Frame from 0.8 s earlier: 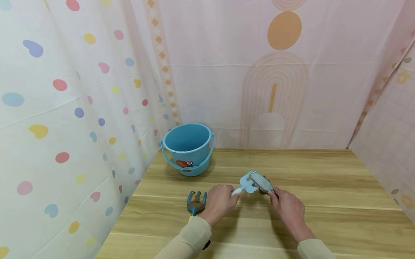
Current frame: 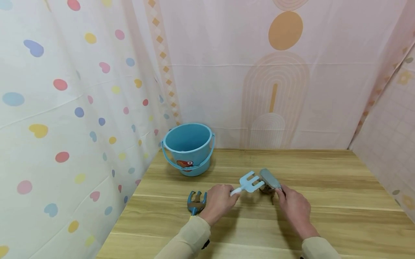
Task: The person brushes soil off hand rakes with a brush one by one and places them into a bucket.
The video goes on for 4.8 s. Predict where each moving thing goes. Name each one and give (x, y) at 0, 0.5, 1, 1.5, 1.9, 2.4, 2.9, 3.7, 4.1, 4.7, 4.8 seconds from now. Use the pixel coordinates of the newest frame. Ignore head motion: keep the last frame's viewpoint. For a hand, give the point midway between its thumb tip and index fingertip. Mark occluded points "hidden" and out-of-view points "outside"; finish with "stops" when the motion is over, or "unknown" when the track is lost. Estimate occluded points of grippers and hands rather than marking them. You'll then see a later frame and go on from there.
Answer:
gray-blue brush: (273, 182) (264, 184) (270, 184) (274, 181) (261, 184) (268, 181) (268, 178) (266, 180) (268, 180) (263, 183) (264, 183)
right hand: (267, 187) (260, 188) (265, 189) (267, 186) (258, 189) (263, 186) (263, 185) (261, 186) stops

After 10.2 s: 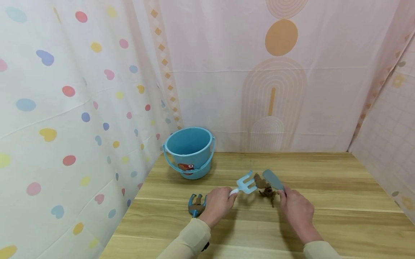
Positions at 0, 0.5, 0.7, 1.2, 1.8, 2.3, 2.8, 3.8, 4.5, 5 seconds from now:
gray-blue brush: (276, 182) (256, 189) (257, 190) (262, 188) (259, 186) (261, 188) (263, 186) (263, 191) (264, 189) (265, 188)
right hand: (270, 189) (254, 194) (255, 196) (259, 194) (255, 193) (257, 194) (260, 192) (259, 198) (262, 194) (261, 193)

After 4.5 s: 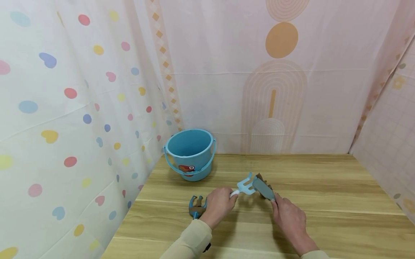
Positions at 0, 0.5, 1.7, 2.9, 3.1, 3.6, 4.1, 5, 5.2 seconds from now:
light blue hand rake with white handle: (242, 189) (242, 188) (243, 190) (241, 186) (241, 185) (235, 180) (225, 163) (185, 136) hidden
gray-blue brush: (265, 191) (266, 189) (269, 188) (267, 189) (269, 187) (279, 185) (282, 186) (282, 191) hidden
left hand: (225, 197) (225, 197) (225, 197) (225, 193) (224, 193) (217, 186) (206, 167) (169, 140) unknown
right hand: (263, 196) (262, 195) (266, 194) (264, 195) (266, 193) (274, 191) (277, 191) (278, 200) unknown

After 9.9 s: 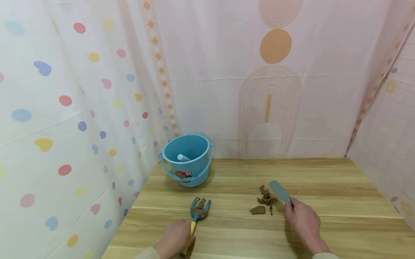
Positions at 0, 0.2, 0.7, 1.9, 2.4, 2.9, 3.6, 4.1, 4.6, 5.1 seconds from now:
gray-blue brush: (281, 193) (282, 193) (279, 193) (269, 193) (258, 196) (251, 198) (257, 194) (251, 196) (251, 195) (252, 191)
teal hand rake with yellow handle: (196, 218) (201, 214) (216, 202) (235, 203) (238, 202) (241, 204) stops
left hand: (180, 234) (183, 228) (195, 211) (215, 208) (217, 208) (220, 210) stops
right hand: (277, 204) (277, 204) (275, 204) (264, 203) (254, 201) (248, 203) (253, 199) (248, 201) (248, 199) (249, 196)

